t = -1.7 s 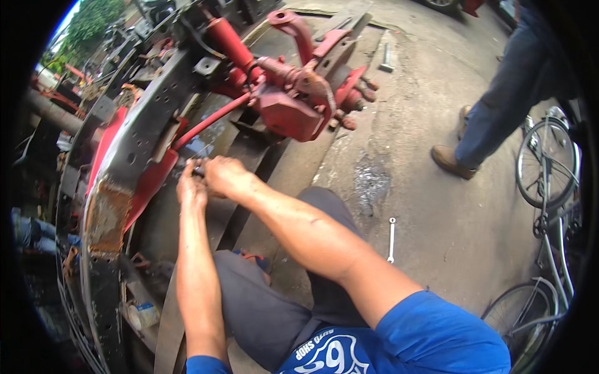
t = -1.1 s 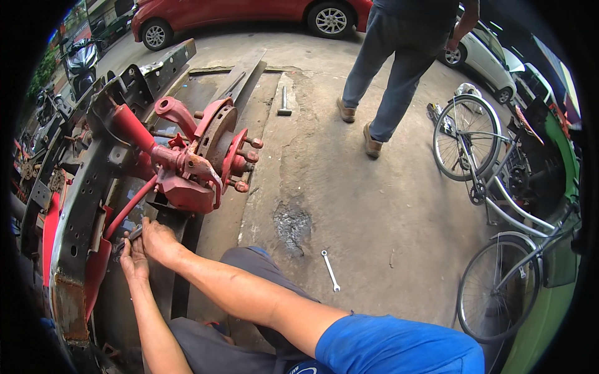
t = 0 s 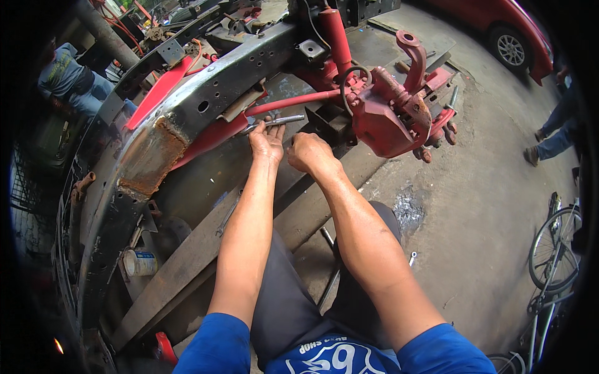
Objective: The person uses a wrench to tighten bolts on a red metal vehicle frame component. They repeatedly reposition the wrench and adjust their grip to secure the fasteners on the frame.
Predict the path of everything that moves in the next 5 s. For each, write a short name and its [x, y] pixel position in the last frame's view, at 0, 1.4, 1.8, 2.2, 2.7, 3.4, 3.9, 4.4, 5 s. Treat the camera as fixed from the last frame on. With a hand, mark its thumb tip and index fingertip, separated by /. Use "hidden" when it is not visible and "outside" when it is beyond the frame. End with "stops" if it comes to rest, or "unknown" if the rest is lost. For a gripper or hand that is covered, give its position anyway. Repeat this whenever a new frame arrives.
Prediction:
large silver wrench: [272, 122] [275, 123] [276, 123] [279, 123] [281, 121] [267, 137] [274, 132] [274, 121] [272, 129]
left hand: [259, 120]/[262, 119] [265, 109]/[278, 115] [277, 109]/[285, 118] [281, 108]/[289, 117] [286, 107]/[290, 119] [283, 129]/[281, 142] [286, 123]/[285, 126] [283, 109]/[285, 107] [285, 117]/[285, 117]
right hand: [290, 154]/[297, 150] [303, 128]/[304, 120] [362, 76]/[368, 57] [360, 81]/[371, 73] [362, 81]/[374, 78] [365, 77]/[376, 77] [358, 87]/[368, 81] stops

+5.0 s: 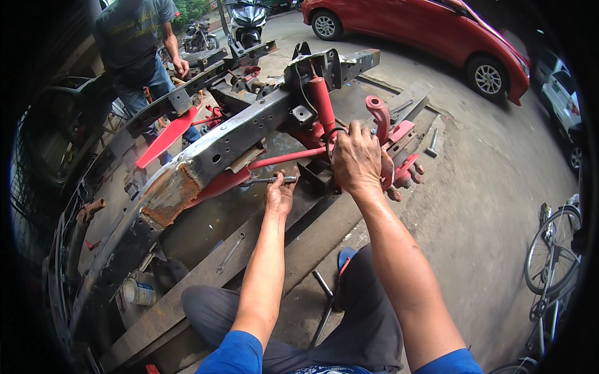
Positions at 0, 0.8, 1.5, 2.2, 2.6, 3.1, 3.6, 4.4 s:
left hand: [280, 170]/[280, 171] [262, 185]/[277, 182] [259, 184]/[281, 184] [271, 173]/[283, 184] stops

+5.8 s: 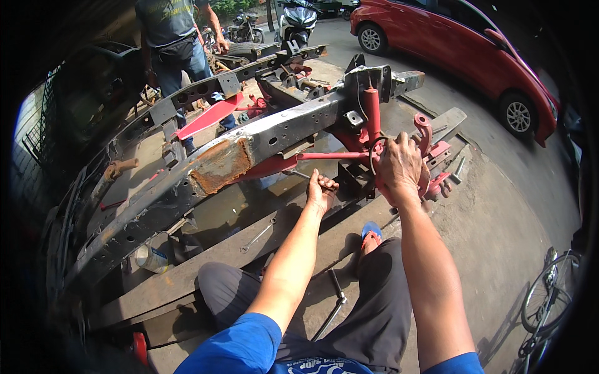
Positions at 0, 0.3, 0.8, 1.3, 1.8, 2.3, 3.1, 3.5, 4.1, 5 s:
left hand: [313, 168]/[319, 179] [314, 167]/[318, 180] [312, 167]/[317, 180] [301, 168]/[313, 179] [314, 167]/[319, 180] [317, 167]/[322, 179] [323, 165]/[327, 177] [314, 166]/[321, 178] [327, 167]/[329, 179] [331, 167]/[330, 179]
right hand: [381, 150]/[391, 148] [383, 150]/[392, 148] [385, 150]/[391, 148] [384, 150]/[388, 149] [388, 150]/[392, 148] [390, 147]/[396, 147] [393, 146]/[400, 144] [390, 147]/[395, 147] [396, 148]/[402, 144] [399, 145]/[406, 144]

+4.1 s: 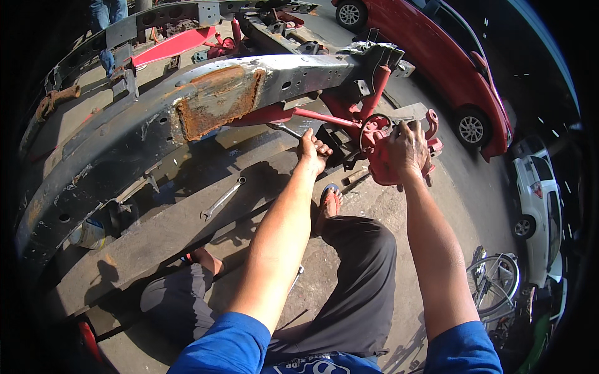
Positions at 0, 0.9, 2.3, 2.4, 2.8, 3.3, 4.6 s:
large silver wrench: [299, 137] [302, 137] [284, 142] [279, 139] [273, 147] [272, 145] [251, 146]
left hand: [310, 128]/[311, 142] [317, 129]/[315, 142] [290, 152]/[294, 155] [289, 153]/[291, 155] [269, 96]/[265, 90] [220, 26]/[201, 21] [220, 32]/[200, 27]
right hand: [396, 130]/[401, 127] [401, 129]/[404, 129] [300, 132]/[302, 126] [283, 134]/[283, 135] [270, 136]/[264, 141] [268, 136]/[266, 142] [252, 140]/[246, 135]

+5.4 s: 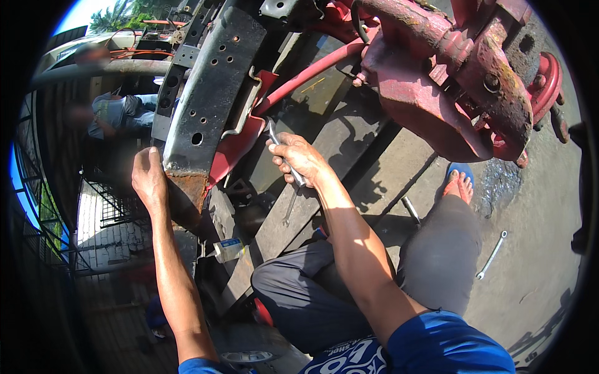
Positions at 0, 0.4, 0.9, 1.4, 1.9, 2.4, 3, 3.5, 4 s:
large silver wrench: [284, 154] [278, 158] [274, 157] [275, 158] [273, 157] [267, 157] [286, 151] [279, 151] [276, 155]
left hand: [153, 148]/[149, 149] [156, 144]/[156, 150] [160, 140]/[164, 146] [165, 136]/[170, 142] [147, 189]/[165, 193] [152, 192]/[168, 199] [157, 184]/[171, 196] stops
right hand: [271, 148]/[268, 146] [267, 152]/[266, 144] [262, 152]/[267, 139] [259, 157]/[260, 170] [259, 153]/[267, 174] [254, 153]/[256, 172] [270, 160]/[276, 162] [268, 163]/[272, 165] [264, 153]/[268, 170]

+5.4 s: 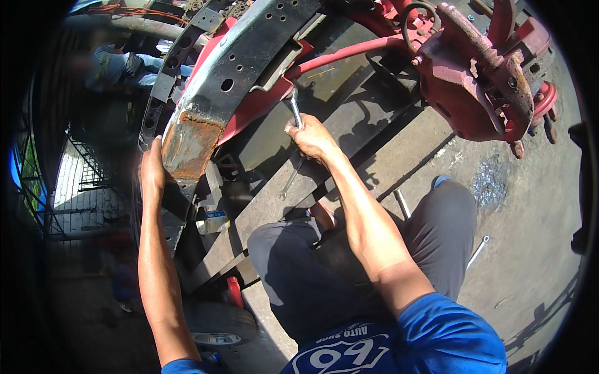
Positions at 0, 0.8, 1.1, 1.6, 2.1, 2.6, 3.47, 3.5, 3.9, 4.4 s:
large silver wrench: [299, 120] [283, 123] [273, 117] [290, 122] [288, 122] [283, 124] [309, 113] [307, 115] [297, 122] [292, 122]
right hand: [286, 128]/[290, 132] [273, 117]/[275, 138] [264, 115]/[262, 125] [274, 128]/[278, 132] [273, 130]/[275, 131] [273, 122]/[277, 138] [293, 127]/[304, 136] [294, 128]/[304, 136] [285, 133]/[291, 137] [280, 121]/[288, 140]

